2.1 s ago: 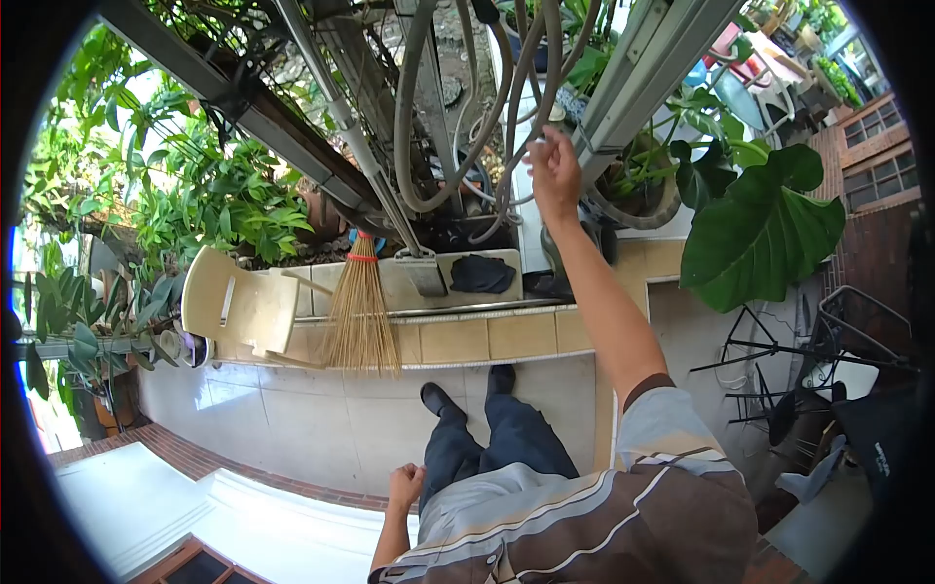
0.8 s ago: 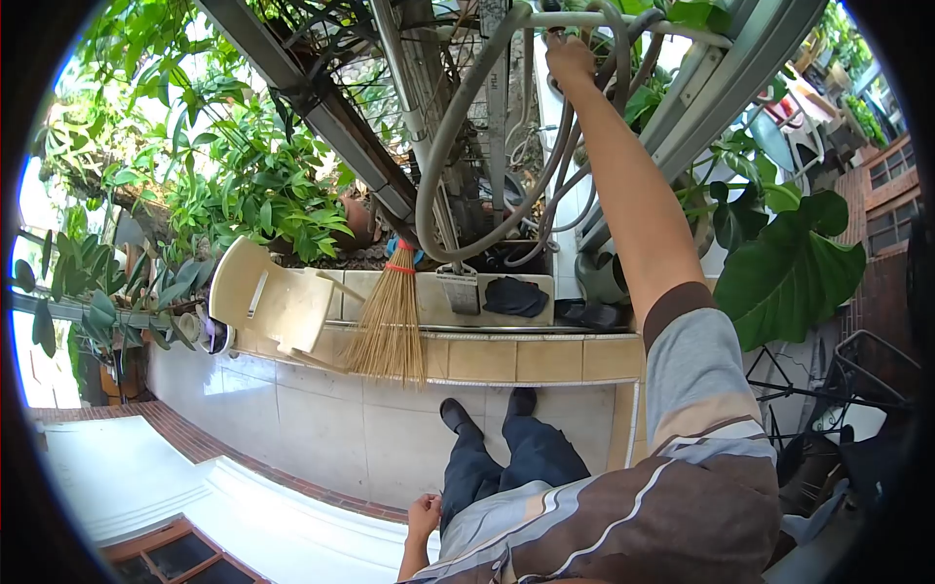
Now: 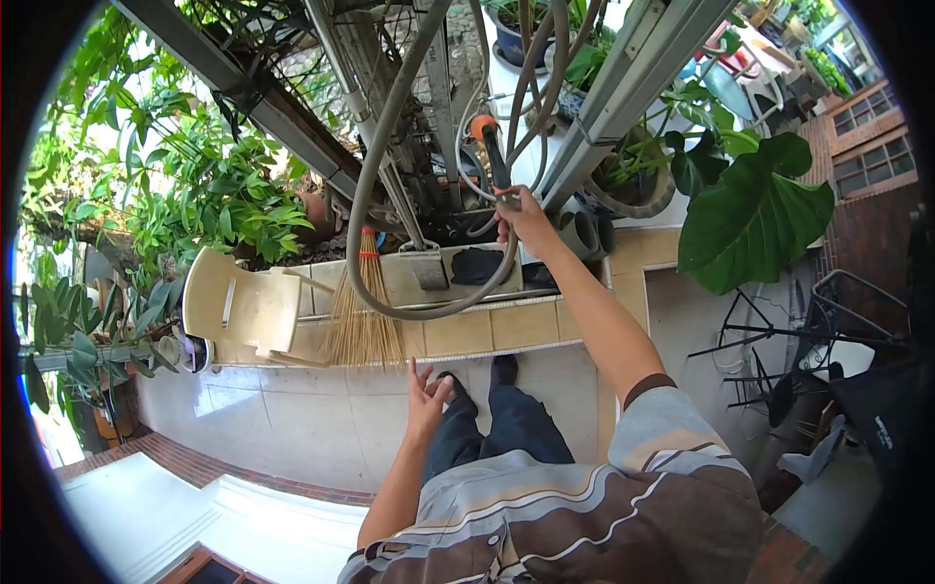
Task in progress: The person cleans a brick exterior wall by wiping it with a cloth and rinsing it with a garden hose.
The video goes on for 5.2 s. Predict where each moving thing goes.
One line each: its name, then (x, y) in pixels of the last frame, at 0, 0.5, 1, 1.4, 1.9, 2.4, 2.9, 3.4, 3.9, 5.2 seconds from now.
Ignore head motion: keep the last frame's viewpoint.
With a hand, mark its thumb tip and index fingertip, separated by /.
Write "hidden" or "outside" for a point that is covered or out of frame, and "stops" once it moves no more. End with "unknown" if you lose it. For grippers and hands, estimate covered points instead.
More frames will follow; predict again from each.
garden hose with orange spray nozzle: (492, 152) (523, 308) (526, 344) (526, 302) (514, 286) (523, 289) (523, 292) (508, 291) (509, 313) (507, 306)
left hand: (447, 382)/(410, 360) (431, 382)/(425, 369) (441, 398)/(435, 400) (464, 396)/(455, 386) (454, 465)/(451, 459) (462, 463)/(457, 458) (464, 461)/(461, 457) (492, 294)/(491, 292) (484, 284)/(489, 276) (482, 255)/(480, 253)
right hand: (499, 206)/(503, 195) (503, 341)/(512, 334) (536, 331)/(520, 336) (522, 298)/(520, 301) (511, 281)/(510, 284) (520, 286)/(518, 288) (519, 288)/(517, 291) (503, 289)/(502, 290) (501, 314)/(497, 314) (501, 307)/(496, 311)

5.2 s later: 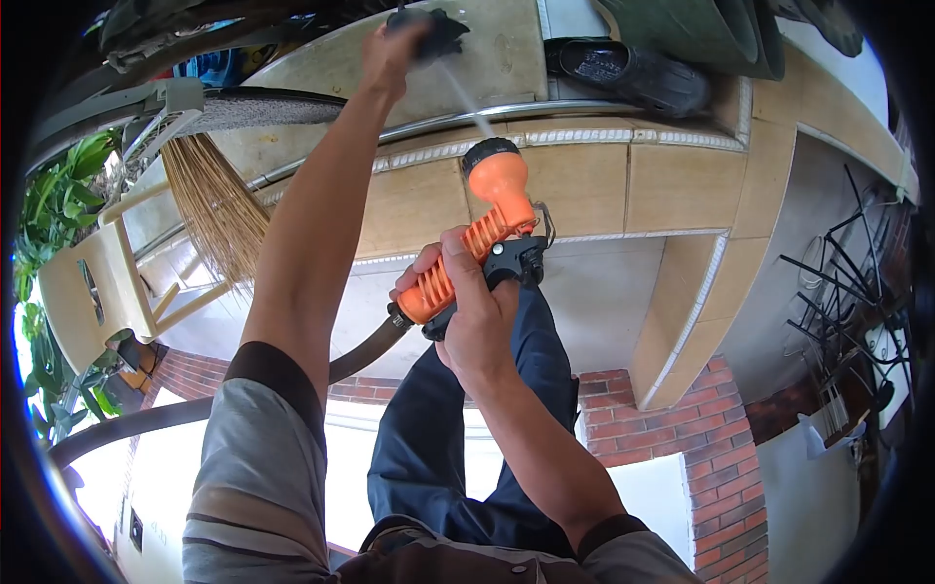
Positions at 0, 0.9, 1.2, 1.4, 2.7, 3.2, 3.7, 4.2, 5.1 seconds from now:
garden hose with orange spray nozzle: (479, 237) (485, 239) (499, 239) (511, 238) (505, 237) (513, 233) (500, 230) (491, 236) (498, 230)
dark cloth: (430, 35) (419, 34) (472, 35) (475, 57) (474, 49) (476, 59) (453, 59) (448, 104) (448, 69)
left hand: (426, 23)/(422, 20) (406, 48)/(405, 38) (457, 79)/(455, 65) (463, 72)/(450, 66) (450, 57)/(441, 42) (467, 76)/(451, 54) (459, 48)/(464, 54) (458, 86)/(459, 79) (457, 77)/(450, 58)
right hand: (456, 238)/(439, 251) (458, 246)/(439, 260) (471, 242)/(454, 252) (478, 245)/(467, 248) (478, 241)/(455, 258) (487, 236)/(466, 250) (471, 237)/(457, 244) (458, 242)/(448, 248) (465, 241)/(457, 246)

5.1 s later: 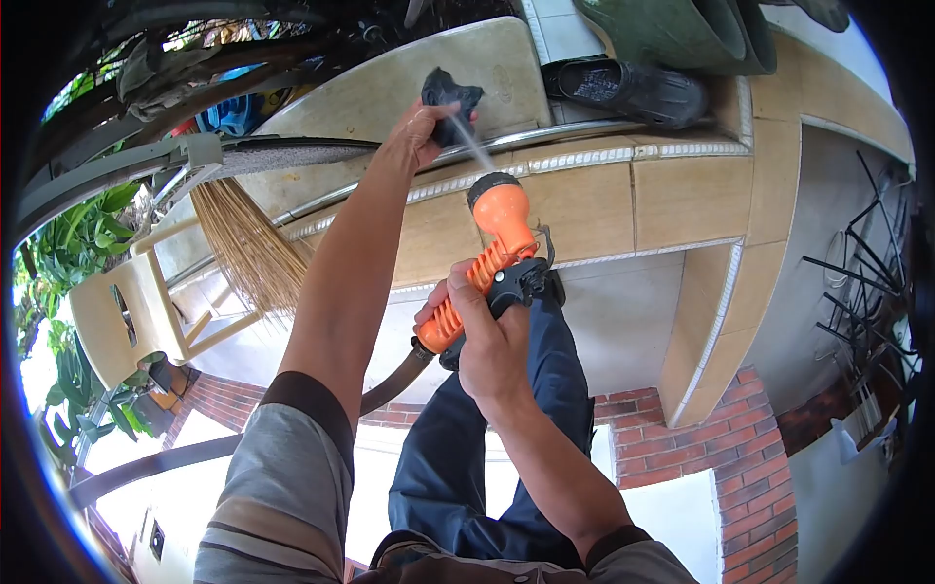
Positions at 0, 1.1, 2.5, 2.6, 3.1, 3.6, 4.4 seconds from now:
garden hose with orange spray nozzle: (488, 261) (503, 254) (503, 248) (505, 246) (506, 248) (503, 248) (593, 251)
dark cloth: (450, 105) (462, 101) (455, 87) (464, 86) (468, 74) (468, 76) (505, 96)
left hand: (458, 113)/(451, 94) (456, 75)/(467, 85) (450, 53)/(466, 65) (450, 44)/(469, 59) (469, 44)/(476, 55) (468, 53)/(484, 57) (516, 94)/(517, 92)
right hand: (457, 273)/(452, 278) (467, 269)/(464, 269) (464, 265)/(459, 260) (467, 264)/(460, 260) (469, 264)/(462, 261) (460, 268)/(463, 258) (563, 245)/(561, 242)

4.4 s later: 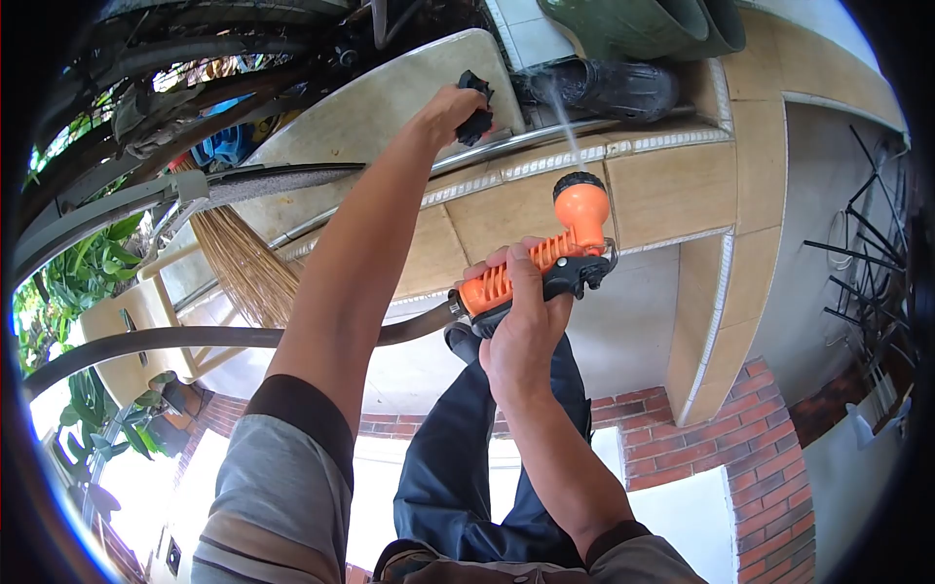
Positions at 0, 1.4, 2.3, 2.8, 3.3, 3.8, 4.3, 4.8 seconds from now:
garden hose with orange spray nozzle: (545, 254) (442, 270) (261, 228) (257, 298) (239, 190) (268, 261) (197, 423) (184, 445)
dark cloth: (473, 108) (450, 120) (228, 311) (223, 365) (226, 281) (222, 162) (262, 71) (269, 65)
left hand: (483, 105)/(485, 102) (434, 77)/(448, 98) (288, 410)/(272, 269) (266, 427)/(266, 345) (268, 319)/(253, 250) (193, 132)/(230, 111) (226, 60)/(261, 59) (234, 42)/(265, 39)
right hand: (513, 250)/(514, 247) (406, 293)/(410, 282) (223, 212)/(263, 184) (355, 18)/(318, 47) outside/(225, 98) (239, 189)/(248, 203) (166, 392)/(177, 388) (153, 418)/(167, 410)

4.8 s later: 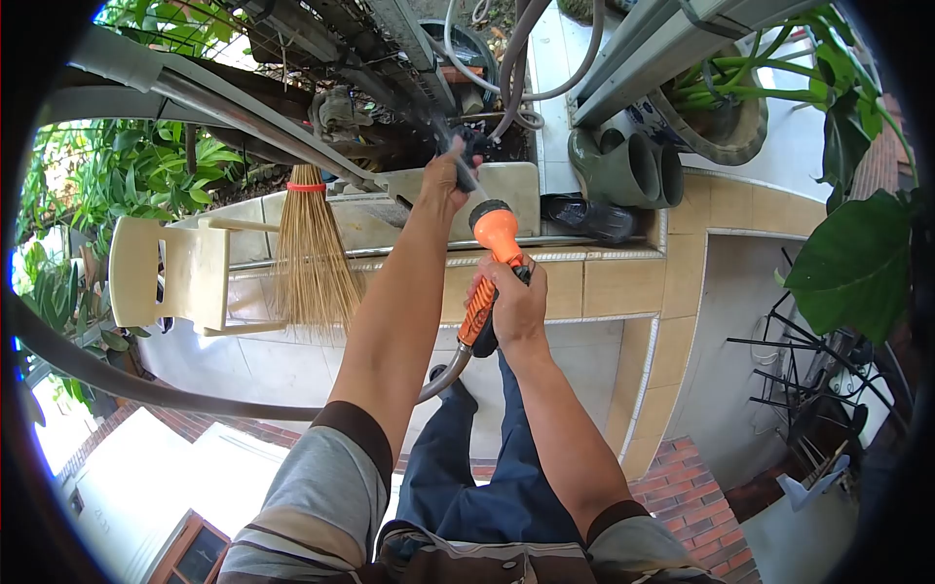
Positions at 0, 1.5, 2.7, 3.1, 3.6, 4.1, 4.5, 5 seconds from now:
dark cloth: (467, 158) (459, 150) (480, 137) (282, 403) (355, 520) (369, 527) (273, 531) (235, 563)
left hand: (458, 134)/(467, 141) (454, 99)/(466, 122) (531, 53)/outside (285, 375)/(263, 254) (360, 512)/(360, 488) (368, 518)/(371, 499) (235, 522)/(220, 456) outside/(220, 517)
right hand: (489, 262)/(483, 266) (485, 249)/(492, 243) outside unknown

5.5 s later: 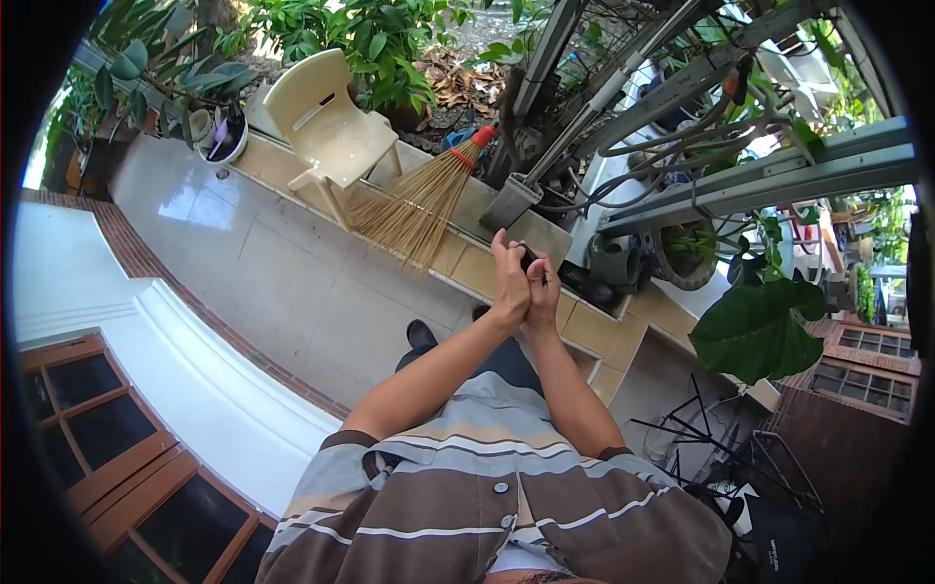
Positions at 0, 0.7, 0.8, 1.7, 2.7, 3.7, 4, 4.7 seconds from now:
dark cloth: (527, 263) (634, 184) (638, 174) (574, 265) (310, 221) (169, 147) (125, 164) (73, 194)
left hand: (516, 249)/(510, 232) (412, 356)/(410, 344) (404, 381)/(402, 370) (316, 403)/(315, 399) (212, 343)/(219, 348) (102, 239)/(106, 239) (76, 220)/(80, 217) (71, 198)/(76, 195)
right hand: (531, 259)/(523, 247) (650, 166)/(639, 174) (648, 155)/(644, 163) (573, 251)/(569, 255) (306, 229)/(313, 219) (168, 147)/(171, 137) (124, 163)/(125, 157) (72, 194)/(73, 192)

